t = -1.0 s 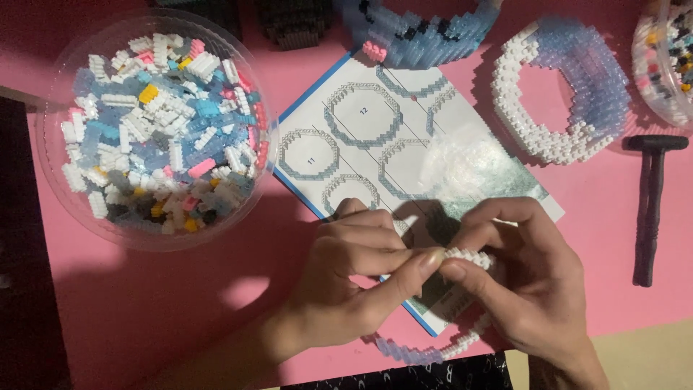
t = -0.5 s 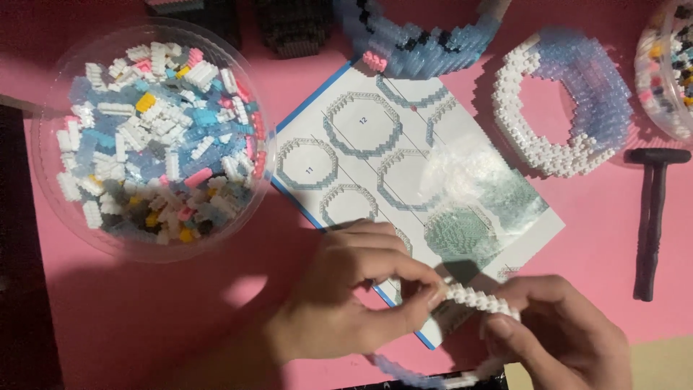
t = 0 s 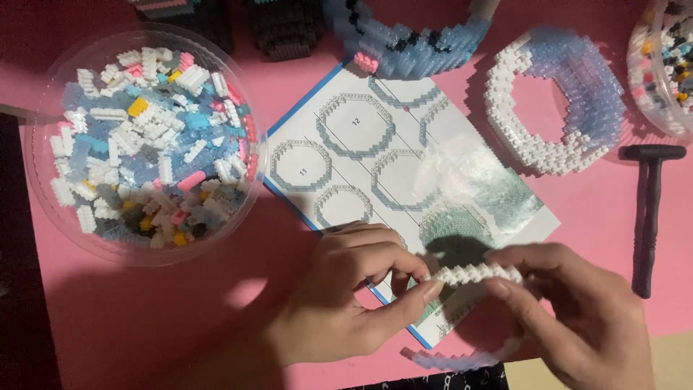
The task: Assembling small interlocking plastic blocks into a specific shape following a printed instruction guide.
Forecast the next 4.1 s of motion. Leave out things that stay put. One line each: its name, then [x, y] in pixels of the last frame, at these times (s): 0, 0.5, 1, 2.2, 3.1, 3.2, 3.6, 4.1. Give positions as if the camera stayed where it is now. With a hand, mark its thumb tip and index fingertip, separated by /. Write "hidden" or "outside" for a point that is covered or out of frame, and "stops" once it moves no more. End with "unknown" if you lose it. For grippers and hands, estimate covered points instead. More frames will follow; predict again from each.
curved white and lavender block strip: [496, 273] [481, 221] [527, 211] hidden [542, 216] [539, 214] stops
small white block: hidden hidden hidden hidden [454, 302] [454, 300] [447, 289] [452, 290]
left hand: [438, 289]/[425, 285] [432, 267]/[390, 269] [439, 279]/[450, 262] [431, 303]/[472, 264] [445, 312]/[468, 266] [443, 311]/[463, 267] [441, 309]/[464, 262] [440, 307]/[467, 255]
right hand: [495, 287]/[493, 269] [489, 244]/[490, 201] [598, 304]/[585, 274] [147, 166]/[167, 171] [438, 298]/[451, 297] [437, 299]/[447, 297] [442, 294]/[452, 293] [442, 291]/[455, 296]

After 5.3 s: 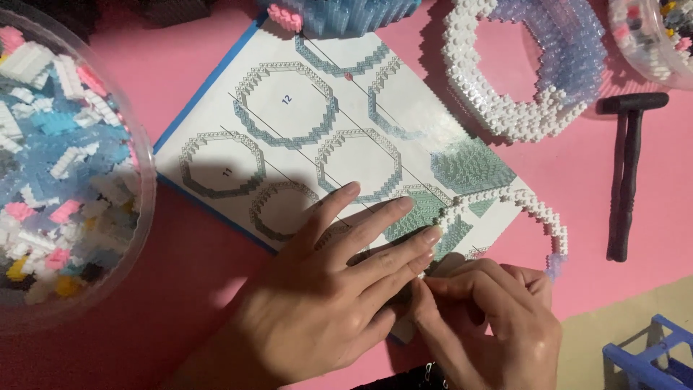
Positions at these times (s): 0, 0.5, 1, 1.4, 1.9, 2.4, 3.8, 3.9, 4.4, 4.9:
curved white and lavender block strip: [513, 195] [513, 196] [508, 205] [496, 190] [467, 168] [463, 165] [467, 171] [480, 145] [488, 176] [501, 172]
small white block: [420, 276] [421, 284] [422, 293] [456, 340] [431, 313] [425, 303] hidden hidden hidden hidden
left hand: [402, 296]/[434, 251] [404, 290]/[435, 246] [403, 263]/[448, 248] [400, 275]/[424, 282] [408, 269]/[420, 294] [413, 272]/[422, 285] [421, 295]/[414, 300] [408, 278]/[416, 265] [357, 204]/[349, 161] [366, 216]/[360, 165]
right hand: [408, 285]/[421, 302] [410, 281]/[432, 280] [426, 284]/[436, 287] [455, 338]/[464, 338] [431, 321]/[440, 310] [433, 307]/[437, 300] [484, 244]/[471, 216] [450, 233]/[434, 185] [513, 266]/[530, 236] [578, 209]/[587, 209]

